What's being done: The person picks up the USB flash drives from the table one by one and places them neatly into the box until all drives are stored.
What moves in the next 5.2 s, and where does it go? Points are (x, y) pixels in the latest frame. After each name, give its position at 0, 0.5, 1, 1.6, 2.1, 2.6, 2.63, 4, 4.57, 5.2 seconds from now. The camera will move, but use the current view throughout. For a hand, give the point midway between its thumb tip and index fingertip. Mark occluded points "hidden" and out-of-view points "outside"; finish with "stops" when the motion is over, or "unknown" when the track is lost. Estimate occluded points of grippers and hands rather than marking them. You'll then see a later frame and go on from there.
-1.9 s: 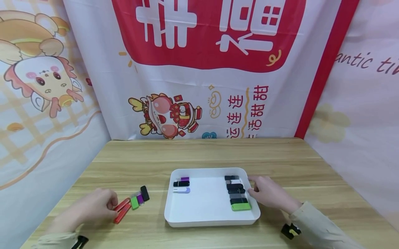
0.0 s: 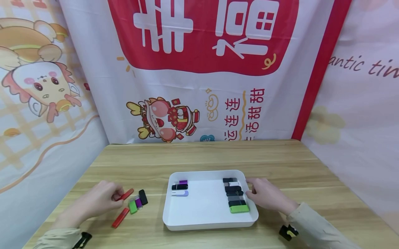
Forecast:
red USB flash drive: (125, 195) (135, 190) (139, 190) (143, 189) (153, 186) (162, 186) (162, 186) (178, 197) stops
left hand: (120, 202) (131, 196) (134, 196) (138, 195) (148, 191) (158, 190) (158, 190) (172, 199) (173, 198) (173, 195)

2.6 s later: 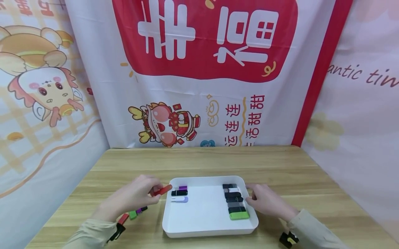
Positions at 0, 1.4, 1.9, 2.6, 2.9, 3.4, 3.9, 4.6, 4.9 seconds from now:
red USB flash drive: (163, 190) (179, 202) stops
left hand: (159, 195) (173, 204) (173, 202) (174, 200) (168, 194) (137, 199) (123, 213) (122, 220) (120, 222)

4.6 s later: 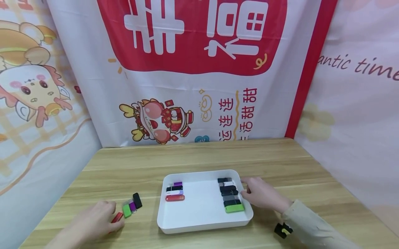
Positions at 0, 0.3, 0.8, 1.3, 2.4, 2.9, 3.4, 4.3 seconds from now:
red USB flash drive: (117, 219) (117, 218) (117, 218) (117, 218) (117, 219) (117, 218) (127, 209) (166, 191)
left hand: (115, 220) (113, 222) (113, 222) (113, 222) (112, 222) (110, 223) (122, 212) (164, 195)

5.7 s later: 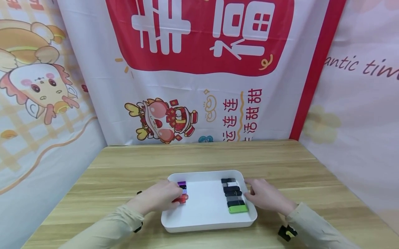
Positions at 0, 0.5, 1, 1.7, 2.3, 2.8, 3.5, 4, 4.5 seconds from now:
left hand: (175, 201) (174, 202) (174, 199) (167, 189) (130, 198) (127, 206) (122, 209) (125, 208) (126, 208)

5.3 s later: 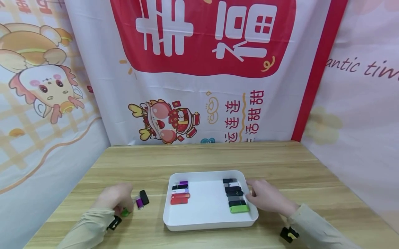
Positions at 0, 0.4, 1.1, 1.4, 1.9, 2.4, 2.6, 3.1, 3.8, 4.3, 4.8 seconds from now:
green USB flash drive with clear cap: (125, 212) (124, 213) (127, 206) (139, 195) (148, 195) (155, 194) (157, 194) (164, 185) (181, 189) (179, 201) (180, 205)
left hand: (124, 206) (124, 205) (127, 202) (130, 200) (140, 203) (149, 200) (150, 198) (161, 190) (179, 194) (174, 203) (172, 205)

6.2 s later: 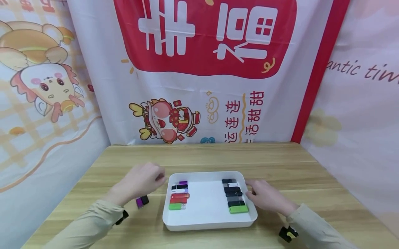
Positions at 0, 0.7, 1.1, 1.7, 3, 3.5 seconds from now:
left hand: (160, 182) (137, 200) (134, 206) (132, 207) (130, 201) (130, 201)

